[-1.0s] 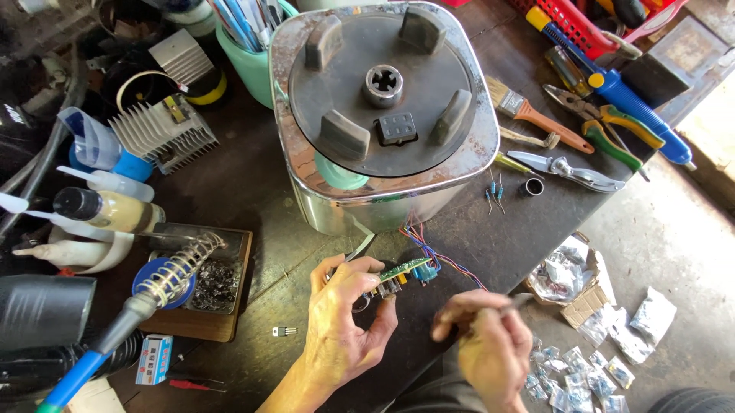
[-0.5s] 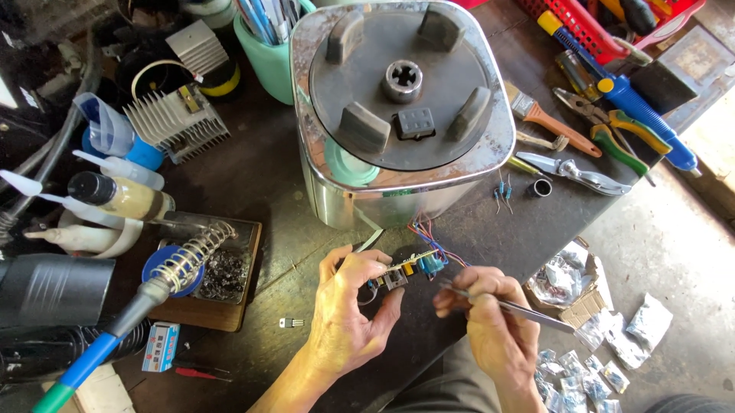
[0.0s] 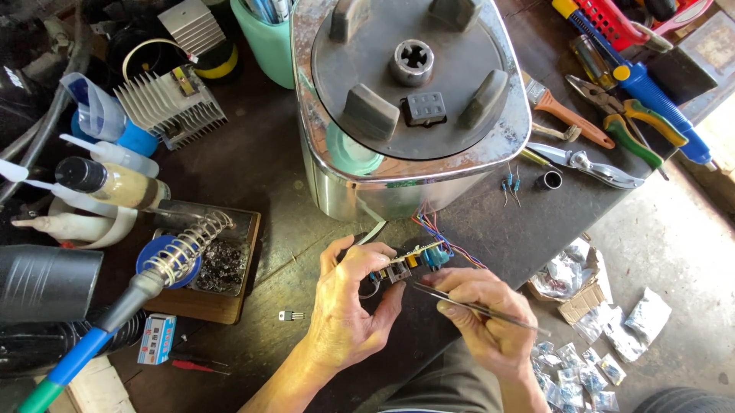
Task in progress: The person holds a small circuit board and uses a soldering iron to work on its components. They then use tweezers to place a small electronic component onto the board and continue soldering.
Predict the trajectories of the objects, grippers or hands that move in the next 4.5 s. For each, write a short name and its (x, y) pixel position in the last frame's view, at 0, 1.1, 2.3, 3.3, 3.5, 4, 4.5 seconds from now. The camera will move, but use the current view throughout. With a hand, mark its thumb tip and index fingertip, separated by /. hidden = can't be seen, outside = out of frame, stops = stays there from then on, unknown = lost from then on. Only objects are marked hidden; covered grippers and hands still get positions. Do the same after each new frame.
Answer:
green circuit board: (407, 259) (404, 262) (405, 263) (408, 274) (408, 279) (452, 284) (455, 278)
metal tweezers: (480, 310) (469, 298) (472, 307) (483, 353) (545, 346) (570, 318) (554, 265)
small black transistor: hidden hidden (407, 293) (407, 311) stops
left hand: (398, 284)/(383, 265) (393, 282)/(385, 268) (389, 282)/(386, 269) (384, 289)/(395, 278) (384, 296)/(394, 279) (440, 337)/(429, 294) (435, 315)/(431, 290)
right hand: (443, 306)/(453, 300) (429, 299)/(436, 294) (442, 305)/(441, 313) (450, 354)/(460, 344) (513, 351)/(508, 328) (562, 312)/(545, 321) (543, 290)/(563, 269)

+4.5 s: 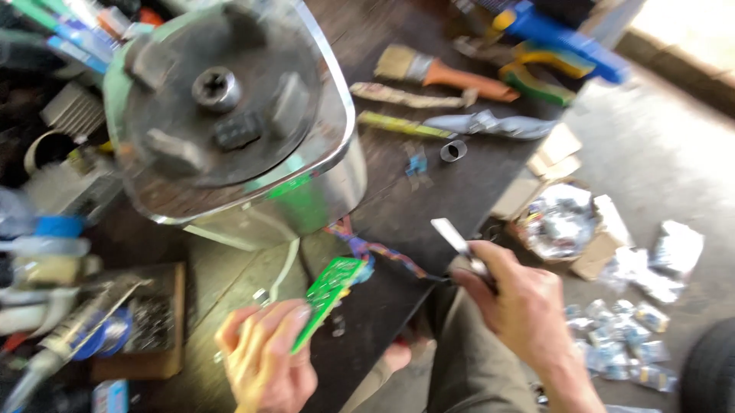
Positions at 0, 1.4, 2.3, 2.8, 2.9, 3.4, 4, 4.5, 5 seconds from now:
green circuit board: (327, 295) (308, 299) (307, 298) stops
metal tweezers: (462, 248) (408, 234) stops
yellow-green screwdriver: (404, 126) (454, 307) (387, 351) stops
left hand: (306, 339)/(304, 313) (286, 331)/(290, 312) (287, 326)/(291, 307) (286, 328)/(291, 308) (287, 328)/(291, 308) (288, 324)/(291, 307) (283, 324)/(289, 305) stops
right hand: (455, 276)/(470, 250) (471, 316)/(430, 295) (351, 340)/(375, 338) (348, 340)/(371, 342) (346, 340)/(370, 340) (345, 337)/(369, 340) (347, 337)/(369, 343) (355, 336)/(375, 346) (351, 336)/(370, 341)

